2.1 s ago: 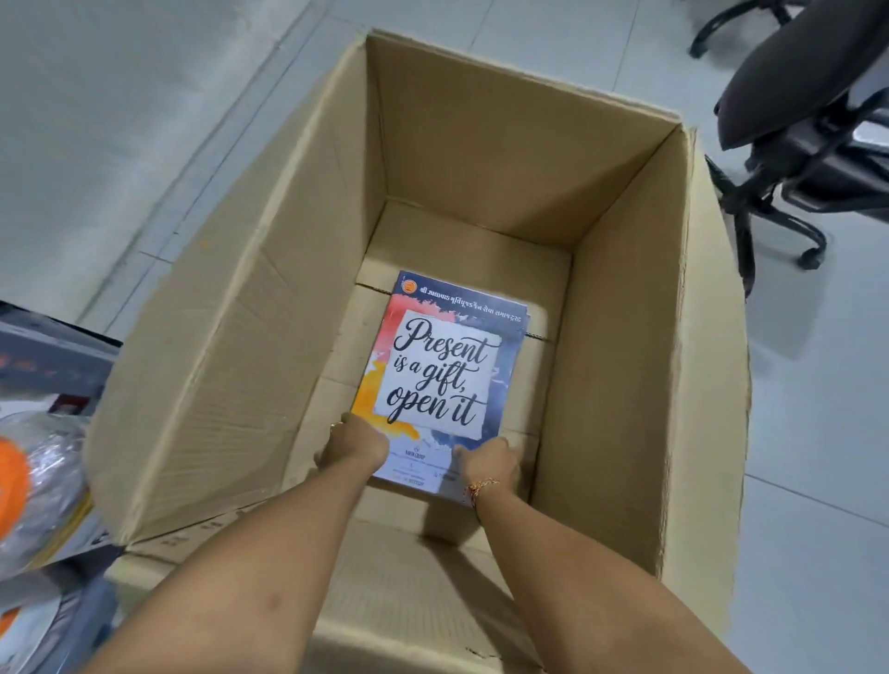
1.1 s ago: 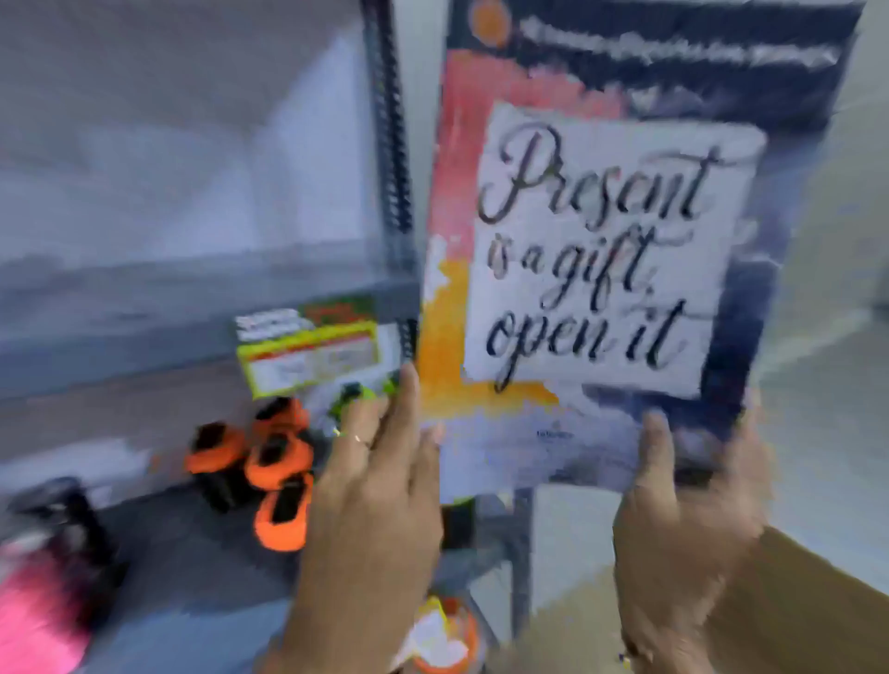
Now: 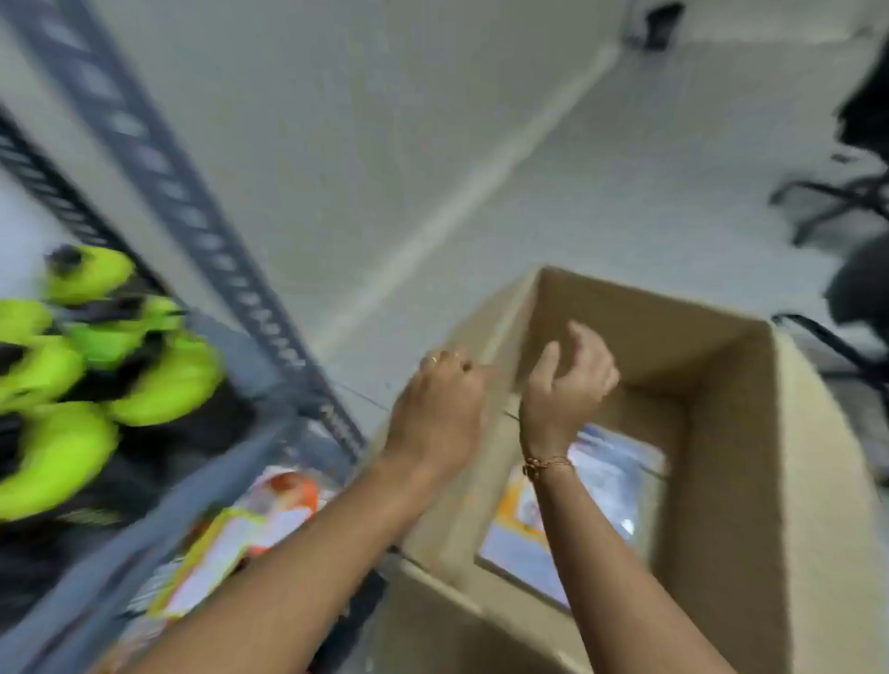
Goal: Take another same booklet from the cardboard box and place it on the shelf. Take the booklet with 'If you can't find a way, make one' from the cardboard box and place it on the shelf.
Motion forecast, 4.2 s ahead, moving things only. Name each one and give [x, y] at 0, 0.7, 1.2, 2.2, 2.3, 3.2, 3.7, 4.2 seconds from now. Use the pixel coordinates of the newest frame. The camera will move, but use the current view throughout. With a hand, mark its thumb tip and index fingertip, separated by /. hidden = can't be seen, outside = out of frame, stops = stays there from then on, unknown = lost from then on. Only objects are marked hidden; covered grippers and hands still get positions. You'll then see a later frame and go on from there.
'Present is a gift, open it' booklet: [581, 511] [564, 508] [589, 437] hidden hidden hidden hidden hidden
'If you can't find a way, make one' booklet: hidden hidden [552, 573] hidden hidden [564, 508] [591, 498] hidden
left hand: [469, 406]/[486, 398] [516, 533]/[501, 521] [497, 460]/[501, 442] unknown
right hand: [561, 365]/[574, 347] [603, 558]/[621, 564] [628, 495]/[652, 487] outside unknown

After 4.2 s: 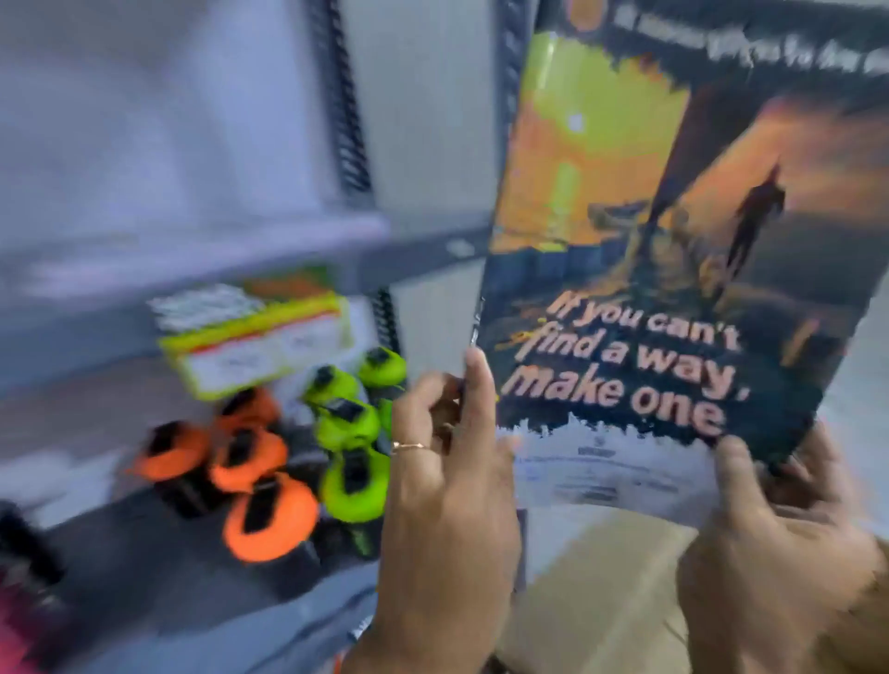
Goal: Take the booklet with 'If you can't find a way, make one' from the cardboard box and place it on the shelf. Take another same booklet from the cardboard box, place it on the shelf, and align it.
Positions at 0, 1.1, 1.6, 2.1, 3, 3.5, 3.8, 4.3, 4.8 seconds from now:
'If you can't find a way, make one' booklet: [674, 264] hidden hidden hidden [209, 222] hidden hidden hidden hidden
'If you can't find a way, make one' booklet: hidden outside outside outside outside [145, 173] [143, 171] [163, 172] [151, 176]
left hand: [482, 420]/[446, 333] [680, 599]/[695, 601] outside outside outside [87, 154]/[103, 194] [130, 233]/[133, 217] [94, 233]/[70, 202] [59, 227]/[36, 201]
right hand: [708, 403]/[758, 366] [763, 623]/[775, 614] outside outside [316, 66]/[347, 51] [291, 150]/[343, 202] [281, 185]/[294, 197] [331, 205]/[336, 180] [310, 202]/[320, 178]

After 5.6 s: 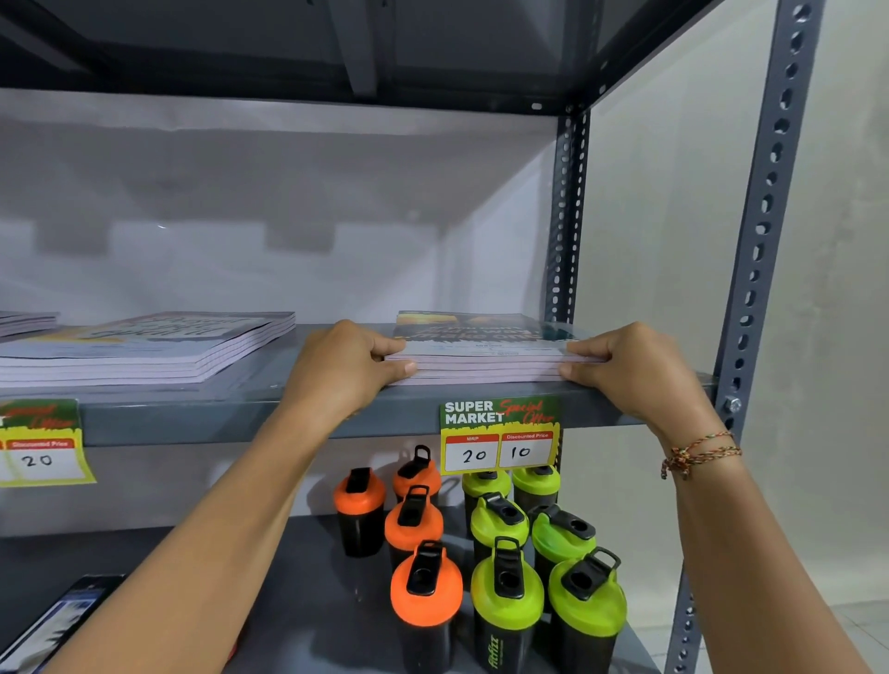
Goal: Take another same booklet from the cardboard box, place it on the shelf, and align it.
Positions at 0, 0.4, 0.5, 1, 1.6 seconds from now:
left hand: [413, 352]/[399, 328] [413, 352]/[398, 328] [413, 354]/[399, 329] [408, 367]/[398, 333] [453, 374]/[453, 321]
right hand: [562, 357]/[572, 335] [563, 359]/[571, 338] [563, 358]/[571, 337] [570, 352]/[571, 339] [506, 368]/[510, 323]

